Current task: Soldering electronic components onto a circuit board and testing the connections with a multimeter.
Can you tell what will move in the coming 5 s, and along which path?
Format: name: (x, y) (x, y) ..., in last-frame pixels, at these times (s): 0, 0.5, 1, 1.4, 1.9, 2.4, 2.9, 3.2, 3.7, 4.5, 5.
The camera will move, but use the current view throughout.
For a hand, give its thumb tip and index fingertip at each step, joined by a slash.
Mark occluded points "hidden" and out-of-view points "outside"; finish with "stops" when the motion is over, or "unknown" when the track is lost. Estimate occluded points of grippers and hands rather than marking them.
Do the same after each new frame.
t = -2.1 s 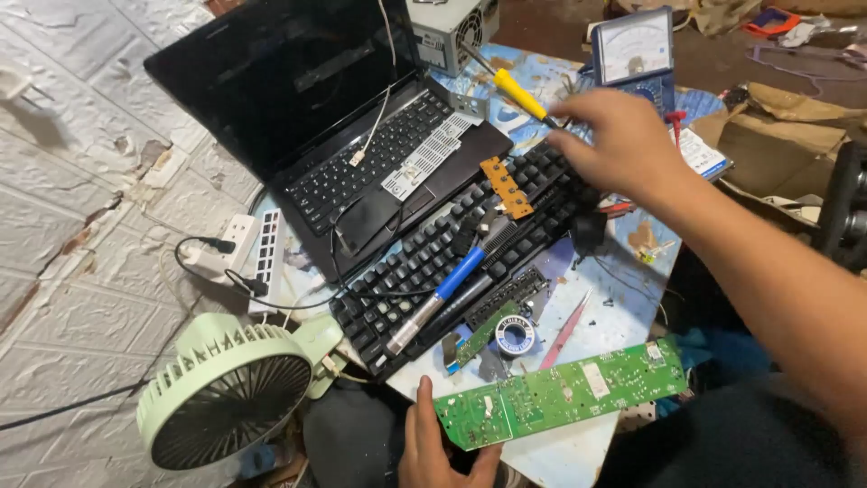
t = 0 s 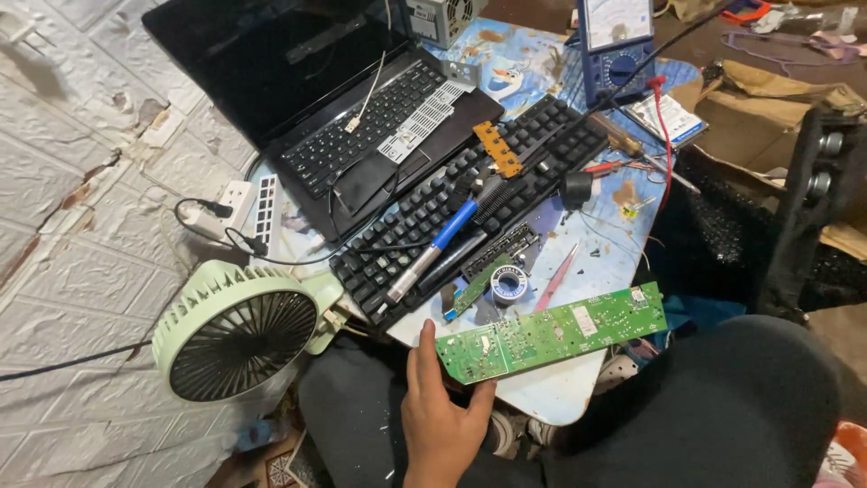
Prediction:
yellow-handled soldering iron: hidden (741, 244) (711, 264) (715, 268) (676, 293) (675, 293) (672, 296) (666, 317) (657, 350) (646, 344) (644, 344)
pink tweezers: (557, 278) (557, 278) (544, 237) (528, 189) (501, 403) (504, 408) (507, 401) stops
left hand: (489, 378)/(429, 320) (510, 363)/(471, 332) (559, 269)/(556, 271) (529, 203)/(526, 204) (502, 415)/(500, 420) (509, 416)/(503, 395) (513, 409)/(505, 388) (513, 409)/(502, 377) (513, 410)/(503, 376) (511, 405)/(502, 372) (509, 404)/(499, 371)

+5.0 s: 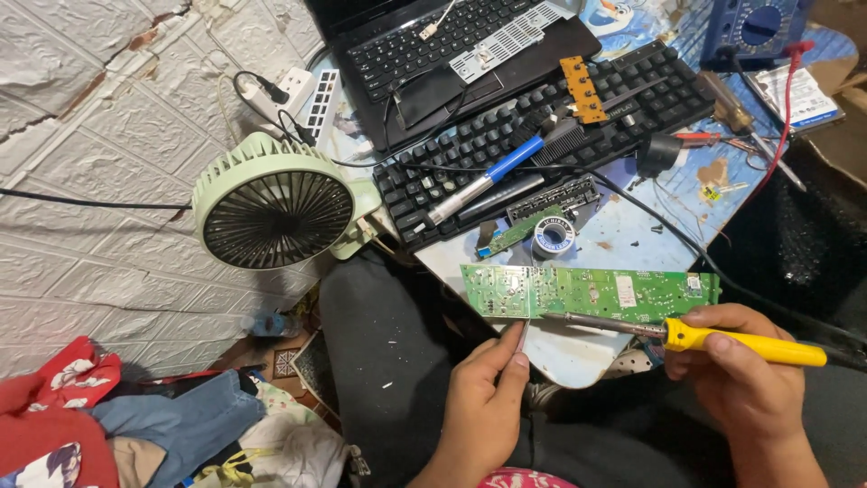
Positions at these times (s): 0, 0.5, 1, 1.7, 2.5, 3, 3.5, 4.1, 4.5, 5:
yellow-handled soldering iron: (683, 335) (680, 334) (679, 335) (677, 337) (676, 334) (677, 332) (676, 325) (675, 316) (670, 318) (688, 315)
right hand: (714, 338)/(686, 320) (708, 338)/(683, 320) (709, 337)/(683, 321) (701, 341)/(684, 324) (704, 336)/(685, 321) (706, 332)/(686, 320) (704, 321)/(685, 314) (697, 308)/(677, 304) (694, 307)/(679, 306) (717, 310)/(690, 300)

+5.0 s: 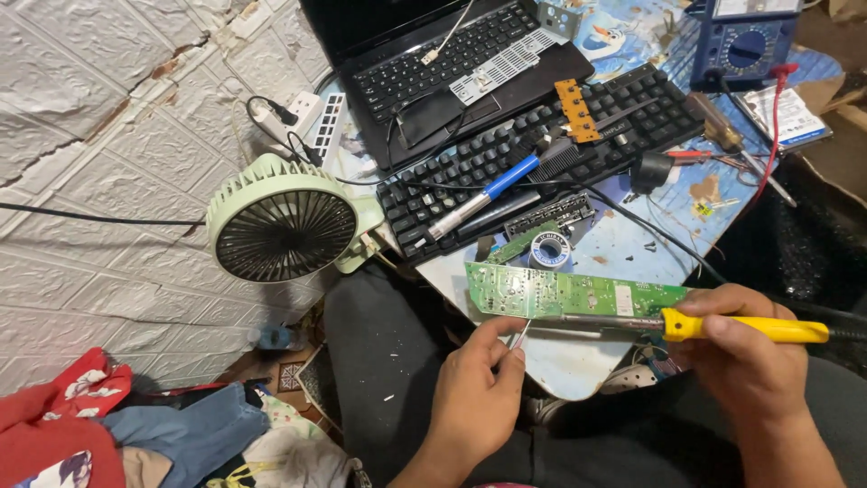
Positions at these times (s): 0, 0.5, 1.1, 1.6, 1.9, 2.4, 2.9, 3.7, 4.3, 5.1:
yellow-handled soldering iron: (680, 325) (663, 320) (659, 321) (670, 320) (670, 320) (669, 318) (668, 316) stops
left hand: (516, 347)/(524, 328) (516, 348)/(516, 329) (516, 347)/(517, 328) (516, 347)/(517, 328) (515, 347)/(518, 327) (516, 346)/(517, 327) (513, 347)/(517, 326) (509, 350)/(513, 344) (512, 351)/(523, 342) (512, 348)/(533, 348)
right hand: (707, 320)/(682, 310) (687, 311)/(668, 303) (683, 319)/(665, 307) (697, 317)/(676, 306) (696, 316)/(676, 306) (694, 312)/(673, 304) (693, 307)/(674, 301) (692, 303)/(669, 298) (690, 306)/(670, 300) (687, 311)/(667, 302)

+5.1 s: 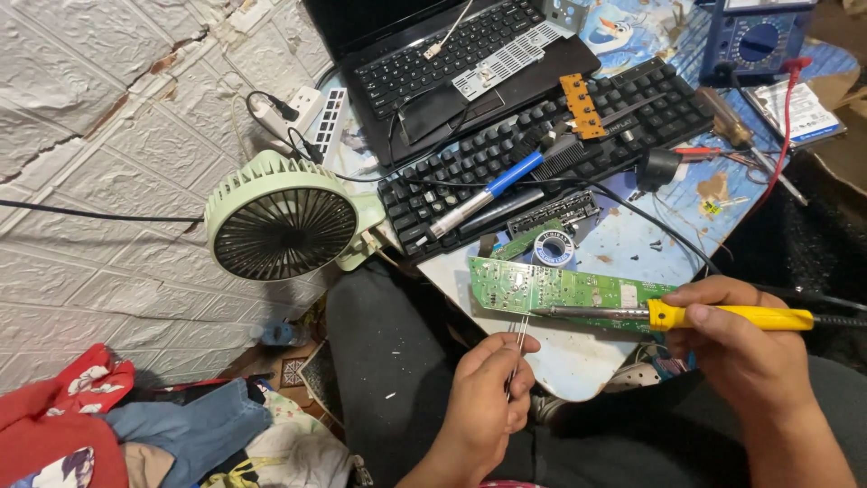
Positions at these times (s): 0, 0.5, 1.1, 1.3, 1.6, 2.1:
yellow-handled soldering iron: (667, 316) (664, 316) (665, 317) (664, 317) (677, 314) (628, 276)
pink tweezers: (516, 357) (518, 357) (518, 361) (520, 363) (518, 373) (539, 376)
tiny blue electronic component: hidden hidden hidden hidden (529, 327) (558, 324)
left hand: (515, 346)/(535, 347) (516, 345)/(532, 348) (519, 346)/(529, 353) (519, 347)/(530, 355) (517, 357)/(530, 365) (543, 360)/(553, 369)
right hand: (693, 310)/(673, 301) (691, 309)/(671, 299) (691, 313)/(671, 303) (691, 312)/(671, 301) (706, 307)/(684, 298) (620, 349)/(639, 305)

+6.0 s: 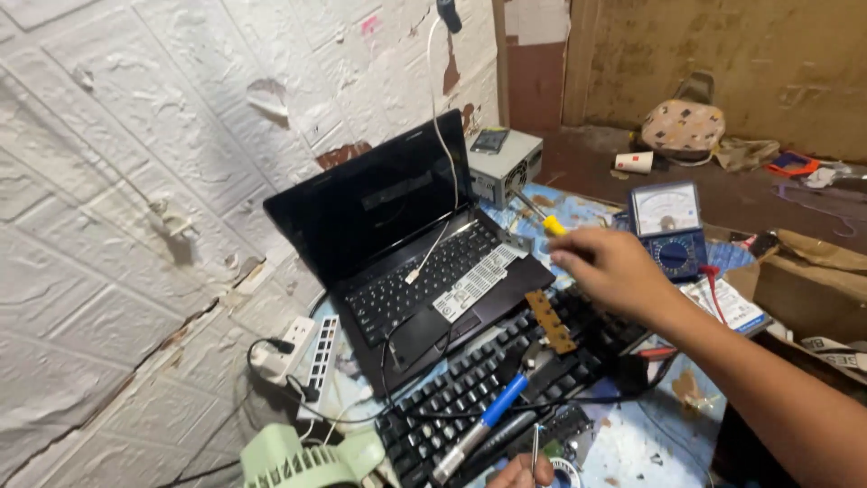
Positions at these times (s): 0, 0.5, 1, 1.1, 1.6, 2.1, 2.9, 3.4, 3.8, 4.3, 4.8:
pink tweezers: (534, 458) outside outside outside outside outside outside outside stops
tiny blue electronic component: (538, 426) outside outside outside outside outside hidden hidden hidden hidden hidden
right hand: (557, 262)/(552, 254) outside outside outside outside outside outside outside (674, 483)/(672, 486) outside outside

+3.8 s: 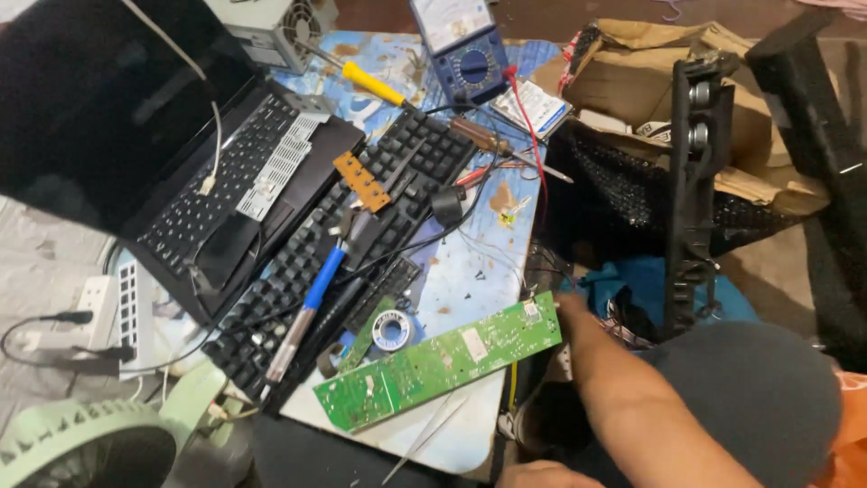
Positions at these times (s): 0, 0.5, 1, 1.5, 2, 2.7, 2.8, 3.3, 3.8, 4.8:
tiny blue electronic component: hidden hidden hidden hidden hidden hidden (443, 390) (454, 387) (437, 389) (449, 412)
pair of multimeter probes: hidden hidden hidden (568, 277) (639, 271) (520, 318) (523, 336) (536, 391) (532, 407) (543, 458)
left hand: (605, 479)/(613, 475) (563, 396)/(575, 406) (568, 373)/(573, 376) (573, 379)/(577, 374) (611, 417)/(619, 417) (448, 391)/(465, 382) (442, 395)/(460, 389) (462, 388)/(474, 386) (438, 392)/(455, 381) (456, 406)/(452, 401)
right hand: (547, 296)/(547, 298) (549, 311)/(565, 323) (564, 315)/(561, 317) (547, 294)/(539, 305) (625, 261)/(630, 292) (517, 321)/(493, 346) (521, 352)/(496, 371) (517, 416)/(503, 396) (495, 437)/(493, 404) (497, 466)/(508, 447)

